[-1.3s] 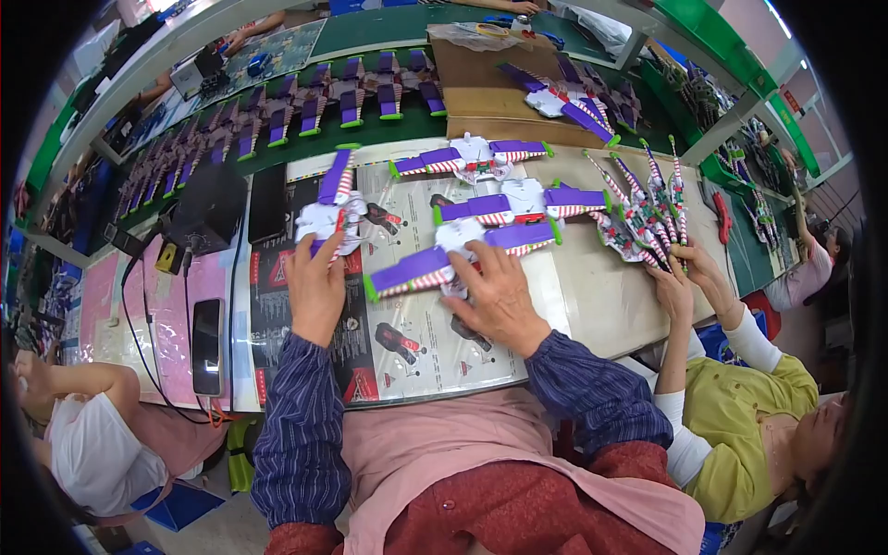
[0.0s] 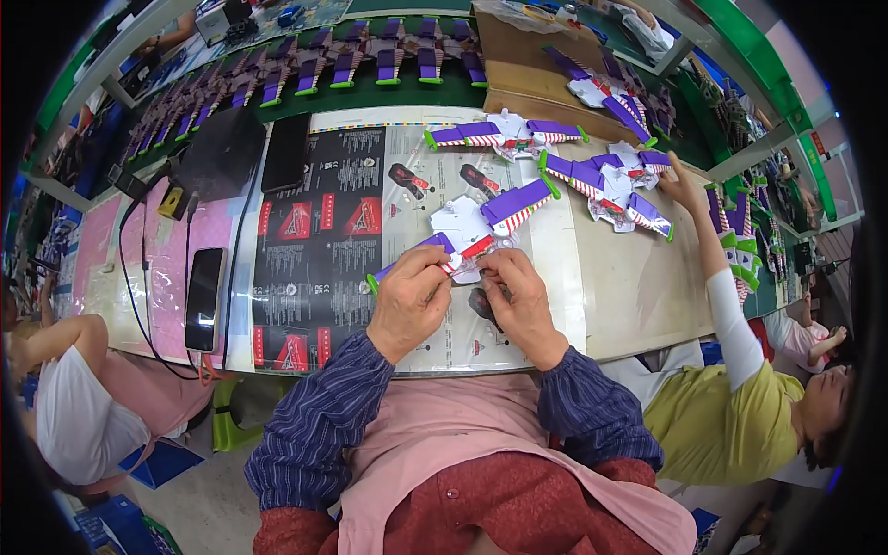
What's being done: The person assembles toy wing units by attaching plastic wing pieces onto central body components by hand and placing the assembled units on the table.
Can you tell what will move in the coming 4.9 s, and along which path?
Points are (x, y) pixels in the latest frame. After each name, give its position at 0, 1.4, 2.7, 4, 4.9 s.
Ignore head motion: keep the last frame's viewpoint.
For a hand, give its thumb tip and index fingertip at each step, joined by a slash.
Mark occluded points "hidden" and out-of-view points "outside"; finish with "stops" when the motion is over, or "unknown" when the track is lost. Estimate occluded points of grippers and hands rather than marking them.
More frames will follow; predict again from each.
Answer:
left hand: (444, 281)/(443, 278) (461, 280)/(469, 270) (460, 294)/(467, 276) (477, 292)/(495, 267) (486, 292)/(499, 264)
right hand: (489, 281)/(480, 263) (482, 275)/(480, 270) (496, 284)/(498, 260) (519, 260)/(522, 247) (516, 267)/(511, 257)

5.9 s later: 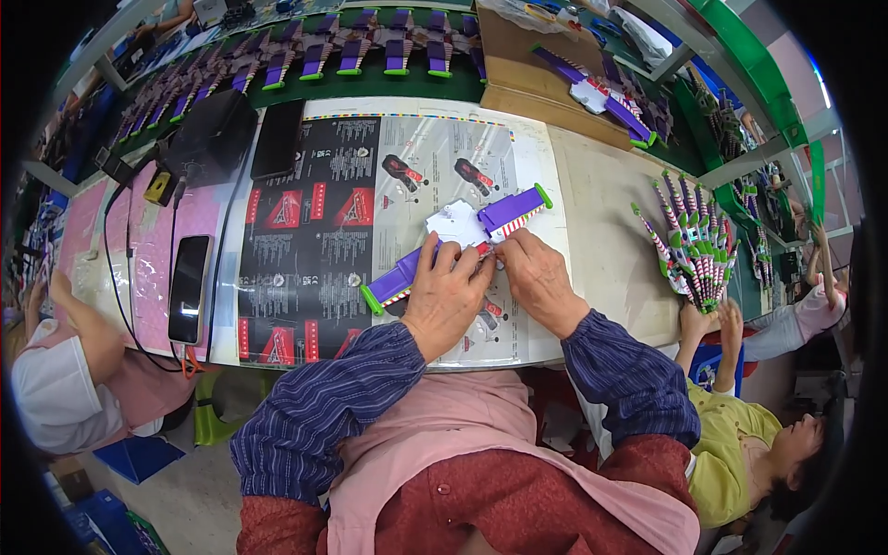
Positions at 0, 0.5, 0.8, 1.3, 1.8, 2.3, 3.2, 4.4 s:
purple and white toy wing unit: (461, 232) (463, 233) (460, 234) (464, 223) (573, 170) stops
purple and white toy wing unit: (591, 94) (591, 94) (591, 94) (591, 94) (611, 104) (475, 118) (350, 167) (350, 167)
purple and white toy wing unit: hidden hidden hidden hidden (638, 111) (546, 112) (461, 225) (458, 219)
left hand: (471, 290)/(489, 259) (477, 292)/(489, 259) (471, 291)/(485, 260) (461, 279)/(487, 259) (463, 280)/(494, 249) (455, 244)/(435, 189) (438, 277)/(443, 262) (454, 252)/(453, 250)
right hand: (510, 261)/(504, 251) (512, 250)/(510, 208) (500, 255)/(487, 205) (498, 259)/(498, 210) (664, 127)/(674, 136) (548, 158)/(545, 158) (491, 286)/(480, 262) (488, 291)/(465, 266)

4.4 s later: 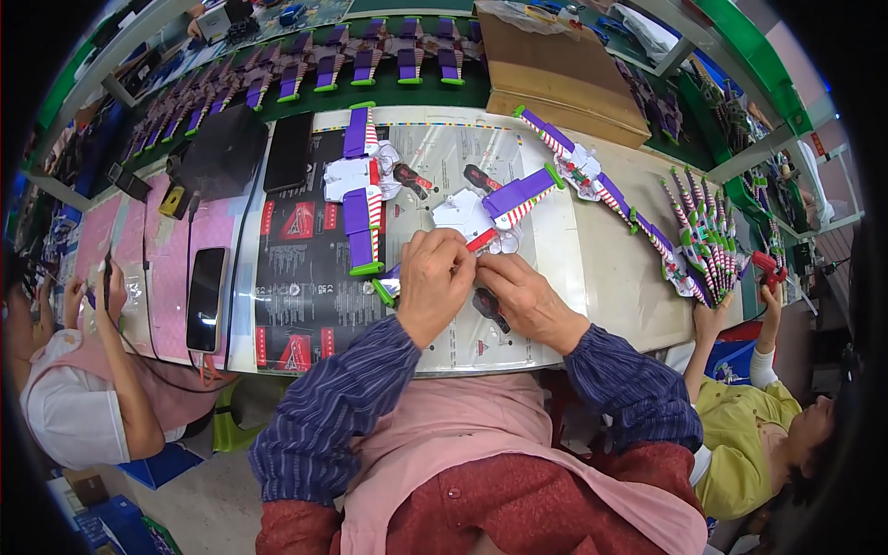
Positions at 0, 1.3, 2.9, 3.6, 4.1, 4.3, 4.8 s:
left hand: (466, 257)/(465, 255) (453, 280)/(468, 265) (471, 286)/(472, 267) (472, 290)/(493, 263) (477, 290)/(495, 261) stops
right hand: (501, 294)/(477, 270) (484, 267)/(483, 262) (496, 273)/(501, 263) (509, 263)/(512, 256) (516, 255)/(518, 248) (513, 262)/(515, 252) (511, 260)/(512, 253)

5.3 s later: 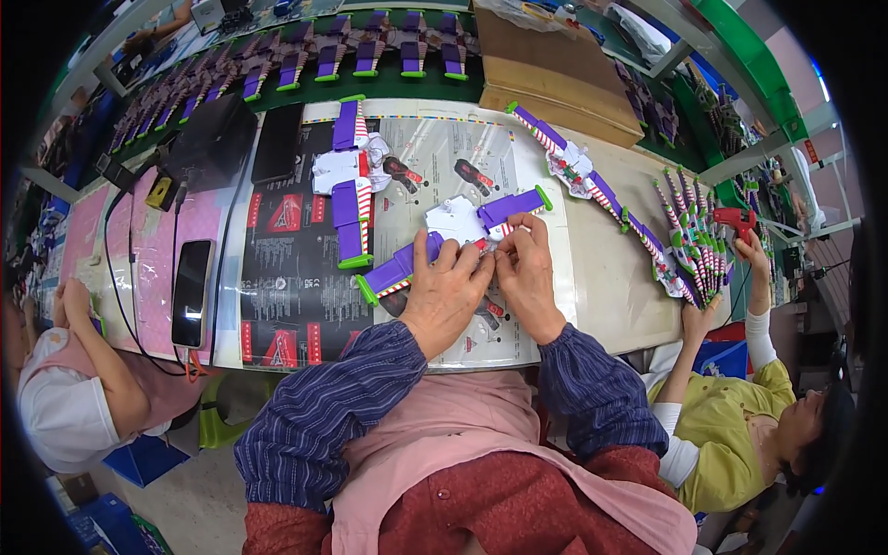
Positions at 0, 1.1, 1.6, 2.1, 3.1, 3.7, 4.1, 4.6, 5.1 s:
purple and white toy wing unit: (350, 168) (350, 168) (350, 168) (350, 168) (350, 168) (350, 168) (350, 168) (381, 182) (471, 227)
purple and white toy wing unit: (459, 228) (472, 228) (473, 230) (474, 228) (473, 227) (472, 227) (471, 221) (536, 184) (556, 167)
left hand: (471, 283)/(488, 254) (484, 280)/(499, 255) (485, 284)/(503, 258) (484, 284)/(498, 254) (484, 283)/(498, 254) (481, 285)/(497, 255) (475, 278)/(494, 254) (372, 242)/(397, 216) (444, 263)/(445, 255)
right hand: (502, 253)/(504, 249) (519, 259)/(511, 247) (519, 256)/(515, 248) (519, 258)/(512, 247) (519, 257)/(515, 249) (509, 251)/(499, 201) (507, 253)/(504, 204) (553, 207)/(570, 187) (503, 260)/(502, 245)

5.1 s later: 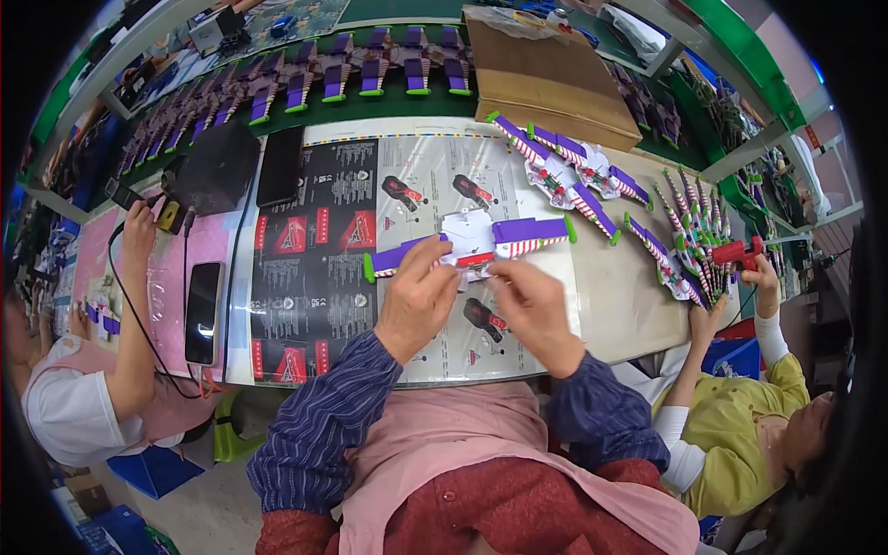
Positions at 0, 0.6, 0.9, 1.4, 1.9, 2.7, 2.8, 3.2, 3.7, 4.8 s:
left hand: (448, 278)/(448, 270) (447, 290)/(444, 285) (450, 292)/(449, 288) (469, 274)/(472, 263) (467, 276)/(470, 269) (455, 300)/(469, 272) (457, 302)/(468, 272) (460, 300)/(470, 272) (450, 291)/(466, 275) (468, 293)/(470, 276)
right hand: (506, 272)/(504, 257) (491, 289)/(483, 272) (494, 301)/(480, 278) (492, 300)/(477, 275) (483, 271)/(484, 264) (491, 275)/(486, 265) (491, 275)/(486, 265) (496, 285)/(489, 269) (500, 285)/(496, 261) (498, 280)/(496, 270)

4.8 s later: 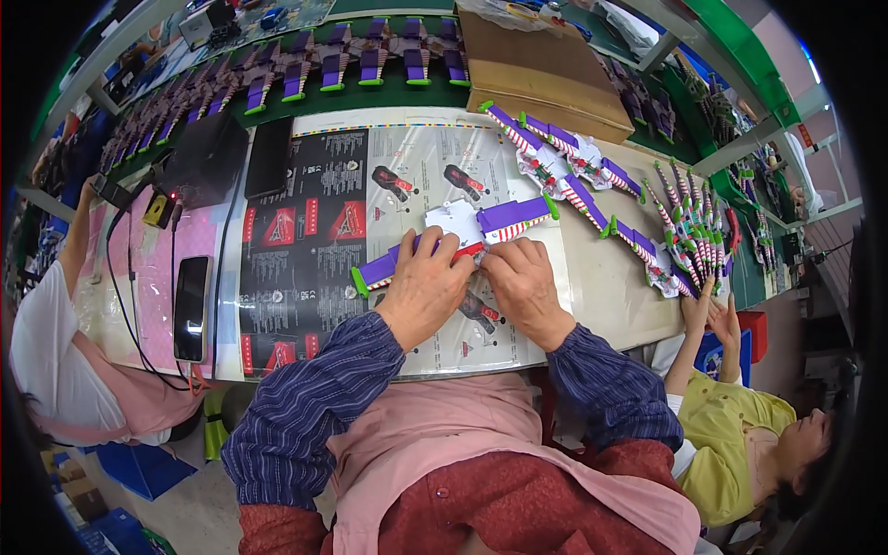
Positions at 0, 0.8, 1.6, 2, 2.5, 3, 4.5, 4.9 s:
left hand: (458, 285)/(460, 266) (458, 291)/(467, 271) (467, 292)/(483, 267) (471, 294)/(487, 266) (475, 291)/(486, 263) (476, 290)/(490, 261) (472, 283)/(488, 260) (466, 279)/(485, 258)
right hand: (489, 271)/(486, 261) (502, 272)/(501, 265) (503, 270)/(506, 264) (509, 259)/(513, 247) (506, 267)/(502, 258) (507, 266)/(503, 253) (501, 259)/(500, 207) (502, 254)/(510, 207)

